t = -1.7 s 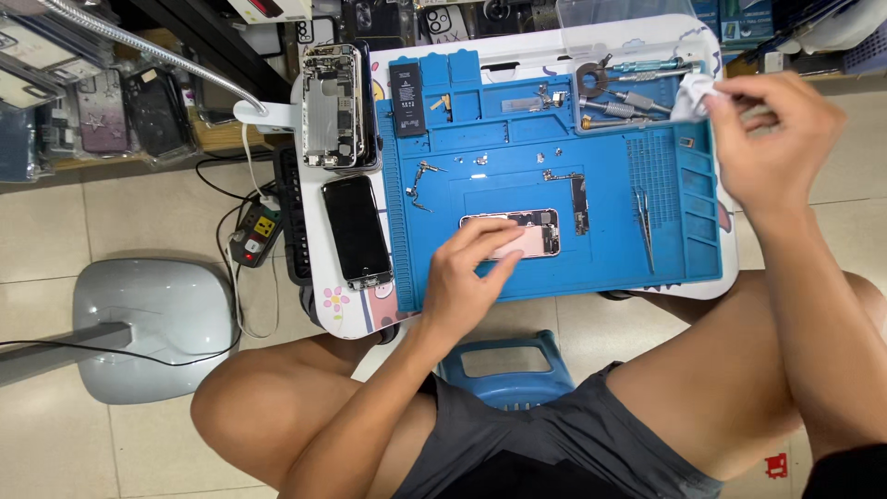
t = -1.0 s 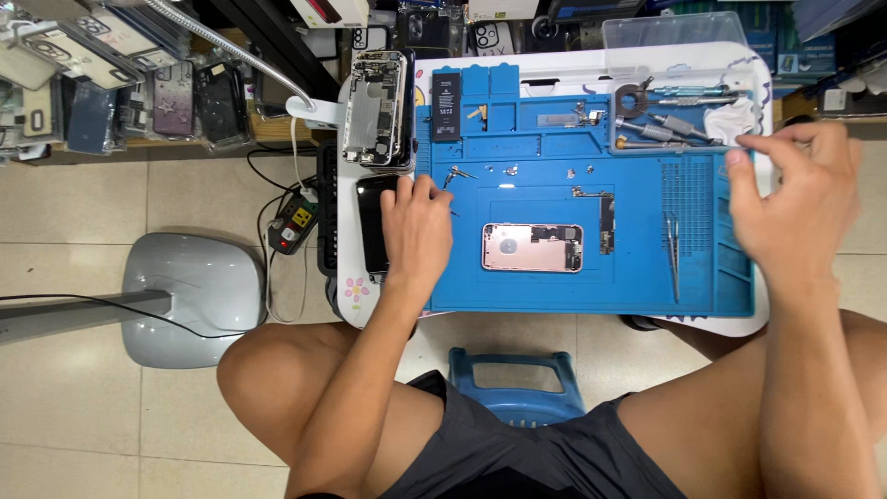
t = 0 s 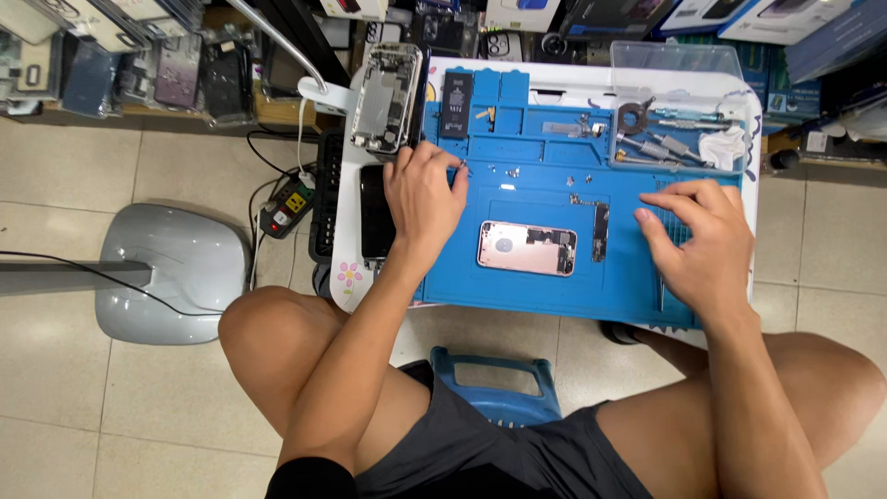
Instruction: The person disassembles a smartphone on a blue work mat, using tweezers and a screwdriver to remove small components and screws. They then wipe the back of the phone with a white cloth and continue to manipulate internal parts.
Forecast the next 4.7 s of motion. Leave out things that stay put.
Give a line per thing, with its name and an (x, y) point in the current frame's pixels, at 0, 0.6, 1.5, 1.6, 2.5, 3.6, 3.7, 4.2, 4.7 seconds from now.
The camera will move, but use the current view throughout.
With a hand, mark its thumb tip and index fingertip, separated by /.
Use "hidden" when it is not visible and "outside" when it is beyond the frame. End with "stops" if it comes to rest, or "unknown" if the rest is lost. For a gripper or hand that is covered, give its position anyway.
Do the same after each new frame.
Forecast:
small black flex cable: (462, 169) (513, 198) (540, 221) (535, 224) (525, 232) (522, 235) (523, 230) (495, 247) (488, 247)
left hand: (462, 168)/(456, 166) (509, 187)/(501, 187) (538, 226)/(538, 226) (536, 231)/(534, 227) (535, 249)/(540, 229) (505, 241)/(515, 222) (491, 238)/(495, 215) (471, 247)/(477, 231) (484, 231)/(492, 227)
right hand: (642, 211)/(642, 199) (683, 157)/(663, 131) (552, 223)/(538, 220) (548, 222)/(537, 230) (543, 235)/(536, 229) (537, 235)/(534, 227) (538, 232)/(536, 224) (510, 266)/(504, 261) (507, 267)/(495, 264)

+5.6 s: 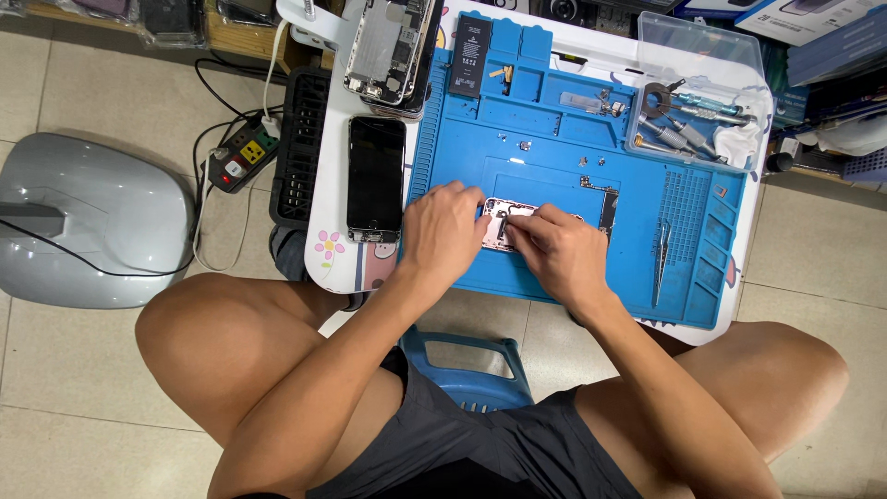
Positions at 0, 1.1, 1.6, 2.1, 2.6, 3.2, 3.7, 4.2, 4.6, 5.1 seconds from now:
left hand: (483, 220)/(479, 206) (482, 213)/(480, 209) (478, 214)/(479, 208) (479, 213)/(479, 209) (478, 212)/(478, 208) (479, 212)/(477, 208) (480, 213)/(479, 209) (482, 212)/(479, 207) (485, 217)/(481, 201) (477, 254)/(479, 254)
right hand: (514, 226)/(511, 221) (504, 227)/(498, 225) (506, 226)/(494, 225) (505, 227)/(497, 220) (501, 228)/(499, 221) (505, 230)/(499, 221) (500, 253)/(497, 248) (497, 248)/(496, 248) (497, 245)/(500, 248) (500, 250)/(506, 249)

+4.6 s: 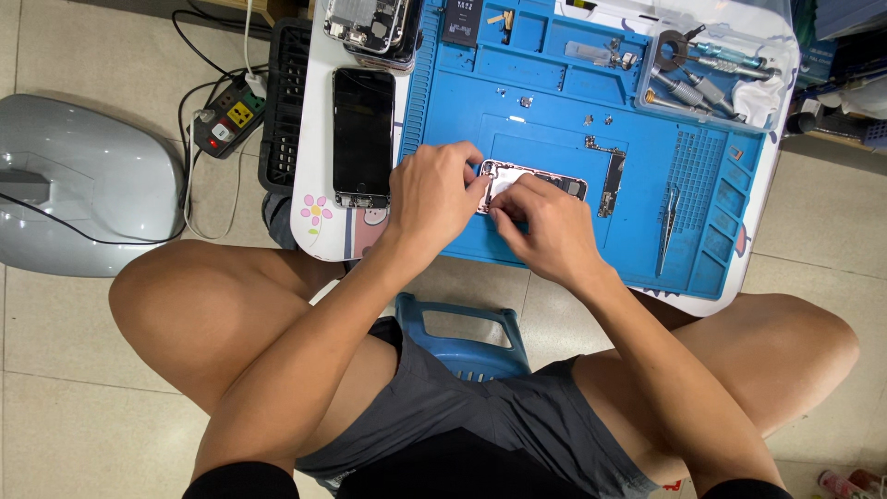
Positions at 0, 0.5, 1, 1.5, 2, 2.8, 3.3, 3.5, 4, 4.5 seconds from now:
left hand: (482, 179)/(478, 163) (474, 220)/(475, 220) stops

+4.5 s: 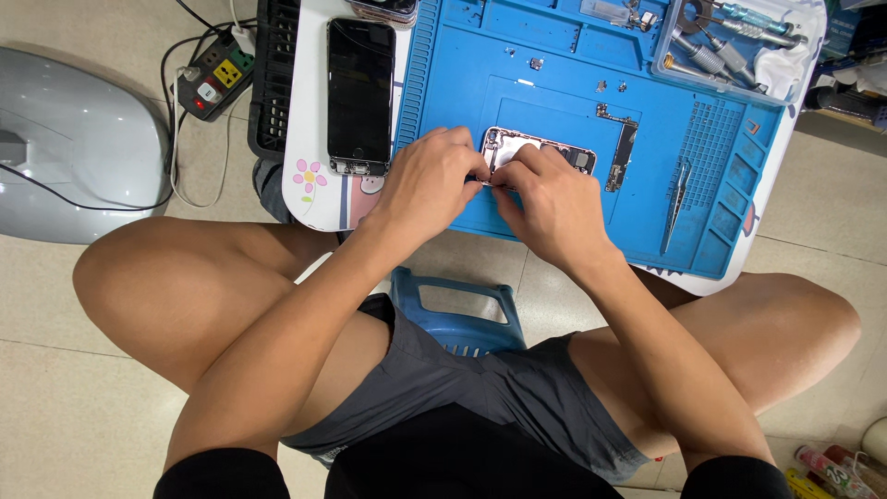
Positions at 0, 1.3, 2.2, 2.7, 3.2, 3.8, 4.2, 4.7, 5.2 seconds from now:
rose-gold phone back housing: (538, 162) (538, 162) (538, 162) (534, 170) (588, 141) (597, 159) (594, 159) (595, 176) (596, 208)
small black flex cable: (495, 155) (494, 153) (495, 158) (495, 160) (580, 97) (602, 117) (602, 112) (619, 129) (633, 184)
left hand: (478, 183)/(477, 185) (477, 183)/(470, 179) (474, 186)/(483, 124) (476, 191)/(496, 122) (546, 157)/(546, 114) (582, 141)/(592, 124) (581, 128)/(594, 121) (569, 142)/(584, 139) (594, 169)/(615, 155)
right hand: (501, 189)/(503, 182) (499, 186)/(506, 178) (507, 187)/(506, 178) (553, 145)/(556, 144) (638, 147)/(639, 148) (626, 186)/(637, 169) (618, 188)/(630, 167) (637, 182)/(657, 187) (603, 187)/(616, 148)

